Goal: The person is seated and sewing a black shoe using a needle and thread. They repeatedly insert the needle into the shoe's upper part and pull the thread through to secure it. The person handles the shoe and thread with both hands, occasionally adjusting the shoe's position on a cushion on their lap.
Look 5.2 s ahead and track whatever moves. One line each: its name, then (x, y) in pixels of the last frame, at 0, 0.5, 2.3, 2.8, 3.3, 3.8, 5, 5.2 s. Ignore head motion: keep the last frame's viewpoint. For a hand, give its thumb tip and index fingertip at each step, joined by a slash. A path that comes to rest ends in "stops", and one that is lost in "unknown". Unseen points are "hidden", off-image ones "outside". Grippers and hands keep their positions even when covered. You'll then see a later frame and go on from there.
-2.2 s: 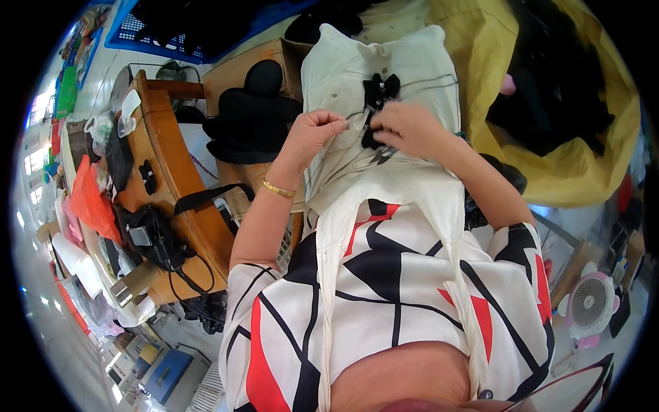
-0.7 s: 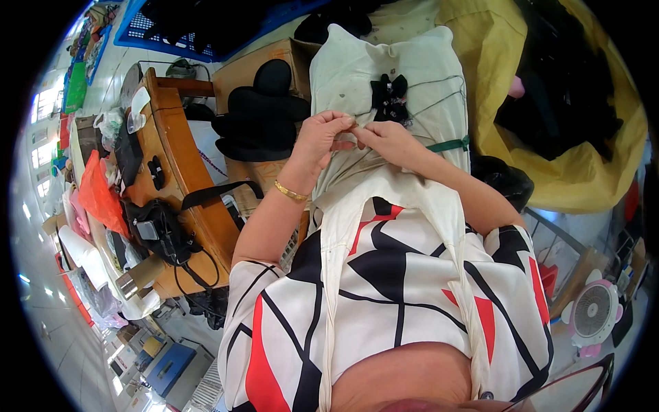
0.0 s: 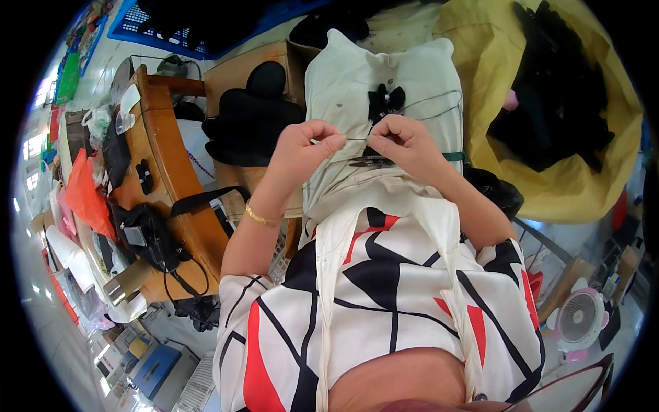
sewing needle with black thread: (357, 139) (387, 104) (377, 122) (376, 121) (366, 121) (352, 132) (361, 138) (359, 139)
left hand: (340, 142)/(337, 144) (365, 162)/(363, 151) (362, 144)/(361, 147) (351, 132)/(354, 134) (337, 136)/(340, 136) (337, 135)/(340, 132) (357, 145)/(356, 151) (361, 149)/(350, 153)
right hand: (373, 142)/(376, 142) (396, 125)/(398, 129) (385, 120)/(391, 120) (387, 123)/(393, 123) (388, 126)/(387, 104) (361, 137)/(362, 138) (366, 134)/(371, 133) (366, 135)/(372, 134)

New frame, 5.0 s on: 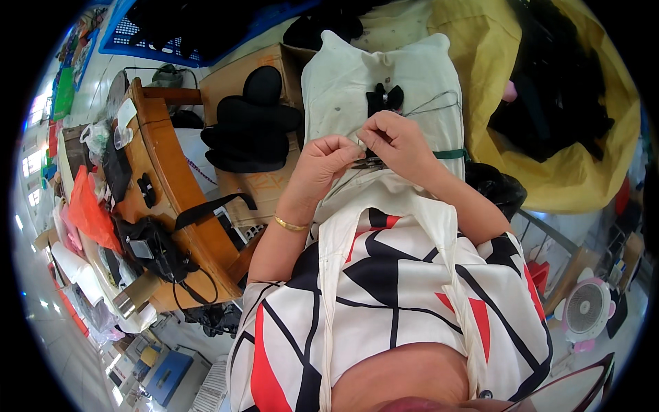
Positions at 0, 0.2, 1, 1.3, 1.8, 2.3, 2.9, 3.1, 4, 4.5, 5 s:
sewing needle with black thread: (359, 142) (358, 143) (355, 137) (372, 123) (439, 102) (531, 130) (387, 95) (384, 105) (380, 109) (383, 105) (395, 118)
small black fabric bow: hidden hidden hidden hidden (371, 107) (379, 99) (363, 126) (369, 135) (363, 109) (374, 122) (376, 134)
left hand: (355, 149)/(355, 155) (360, 153)/(349, 157) (343, 145)/(325, 141) (317, 133)/(305, 134) (263, 99)/(259, 99) (385, 102)/(381, 91) (369, 130)/(373, 124) (370, 133)/(377, 127) (369, 117)/(370, 106) (374, 124)/(373, 112) (367, 136)/(370, 120)
right hand: (364, 137)/(369, 136) (364, 139)/(370, 137) (369, 133)/(374, 132) (408, 103)/(399, 105) (588, 146)/(586, 143) (546, 126)/(543, 124) (390, 98)/(386, 111) (388, 104)/(386, 110) (381, 121)/(382, 121) (387, 117)/(387, 105) (407, 116)/(399, 114)

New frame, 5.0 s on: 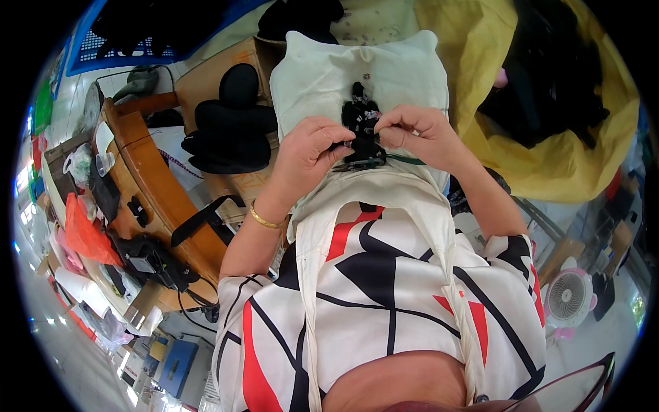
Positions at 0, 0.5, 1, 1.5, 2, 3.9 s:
sewing needle with black thread: (375, 134) (363, 150) (361, 152) (362, 159) (362, 166) hidden
small black fabric bow: (356, 145) (361, 161) (361, 164) (365, 170) (368, 177) (312, 126)
left hand: (347, 151)/(348, 137) (350, 164)/(352, 149) (348, 167)/(351, 151) (356, 173)/(355, 159) (356, 177)/(356, 164) (305, 133)/(301, 127)
right hand: (387, 132)/(378, 129) (381, 152)/(370, 148) (378, 154)/(368, 151) (372, 162)/(365, 161) (371, 165)/(367, 167) (604, 147)/(599, 147)

